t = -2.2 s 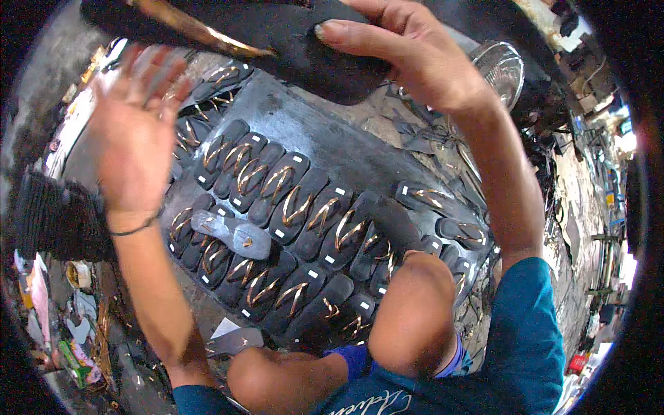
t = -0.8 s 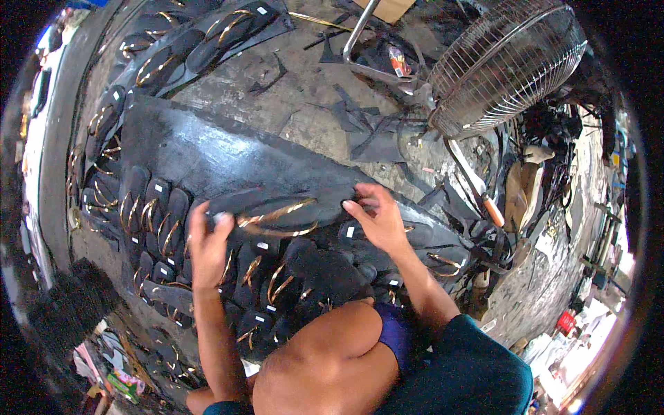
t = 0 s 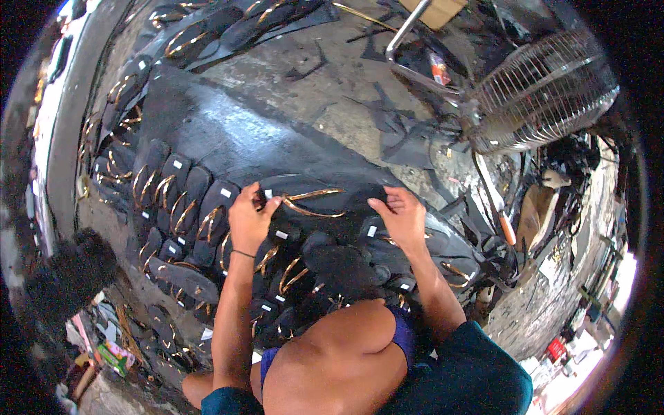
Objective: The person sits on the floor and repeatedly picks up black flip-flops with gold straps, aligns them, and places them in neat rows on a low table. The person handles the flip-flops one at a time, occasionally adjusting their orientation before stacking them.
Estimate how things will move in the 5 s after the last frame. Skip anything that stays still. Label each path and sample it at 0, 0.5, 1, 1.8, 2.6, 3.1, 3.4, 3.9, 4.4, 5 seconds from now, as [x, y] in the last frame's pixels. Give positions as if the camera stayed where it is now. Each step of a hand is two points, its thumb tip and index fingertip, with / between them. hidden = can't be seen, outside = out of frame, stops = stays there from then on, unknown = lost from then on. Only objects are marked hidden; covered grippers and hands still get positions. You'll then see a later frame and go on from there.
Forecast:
black flip-flop with gold straps: [183, 280] [183, 280] [171, 287] [232, 229] [256, 159] [251, 154] [233, 154] stops
left hand: [279, 199]/[259, 185] [253, 227]/[214, 215] [144, 307]/[139, 291] [192, 225]/[197, 214] [218, 164]/[206, 164] [227, 156]/[211, 152] [227, 156]/[209, 151] [235, 173]/[210, 162] [235, 166]/[209, 155] [166, 376]/[155, 371]
right hand: [374, 202]/[387, 191] [379, 192]/[396, 172] [234, 289]/[202, 238] [285, 248]/[278, 228] [304, 158]/[320, 148] [305, 158]/[322, 143] [237, 154]/[234, 114] [220, 19]/[203, 5] [208, 106]/[207, 104] [136, 249]/[132, 248]

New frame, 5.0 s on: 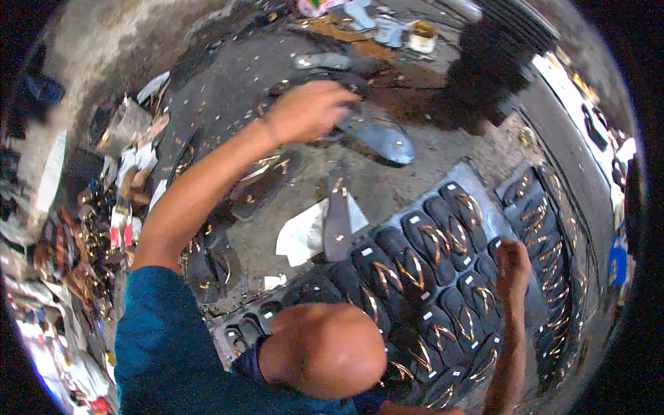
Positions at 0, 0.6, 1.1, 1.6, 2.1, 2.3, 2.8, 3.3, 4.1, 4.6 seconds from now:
black flip-flop with gold straps: hidden [189, 201] [189, 201] [202, 211] [243, 159] [415, 84] [532, 329] [502, 320] stops
left hand: [346, 129]/[358, 112] [217, 247]/[212, 223] [189, 216]/[186, 194] [202, 238]/[212, 217] [200, 158]/[205, 144] [315, 68]/[316, 55] [545, 297]/[547, 288] [518, 299]/[522, 287] [521, 295]/[527, 287] [301, 221]/[304, 223]
right hand: [502, 253]/[503, 246] [308, 239]/[306, 221] [304, 247]/[300, 230] [279, 250]/[275, 233] [291, 174]/[292, 144] [503, 144]/[500, 102] [527, 362]/[530, 358] [490, 351]/[490, 354] [513, 337]/[525, 345] outside

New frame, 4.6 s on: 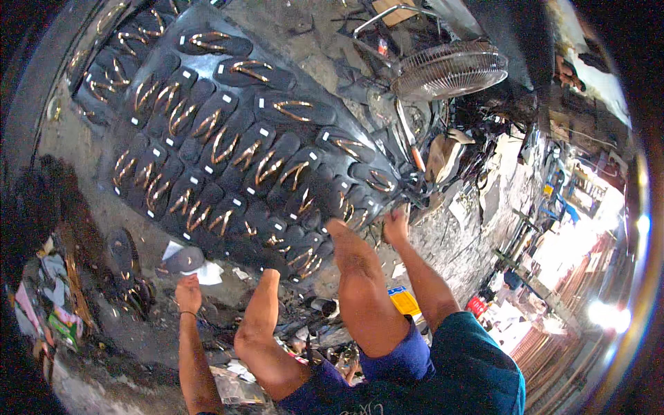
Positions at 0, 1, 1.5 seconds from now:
long knife with orange handle: [409, 138] [418, 172] [398, 206]
left hand: [193, 281]/[194, 277] [288, 284]/[289, 291] [298, 298]/[301, 300]
right hand: [384, 215]/[392, 211] [419, 184]/[424, 180] [384, 200]/[388, 198]

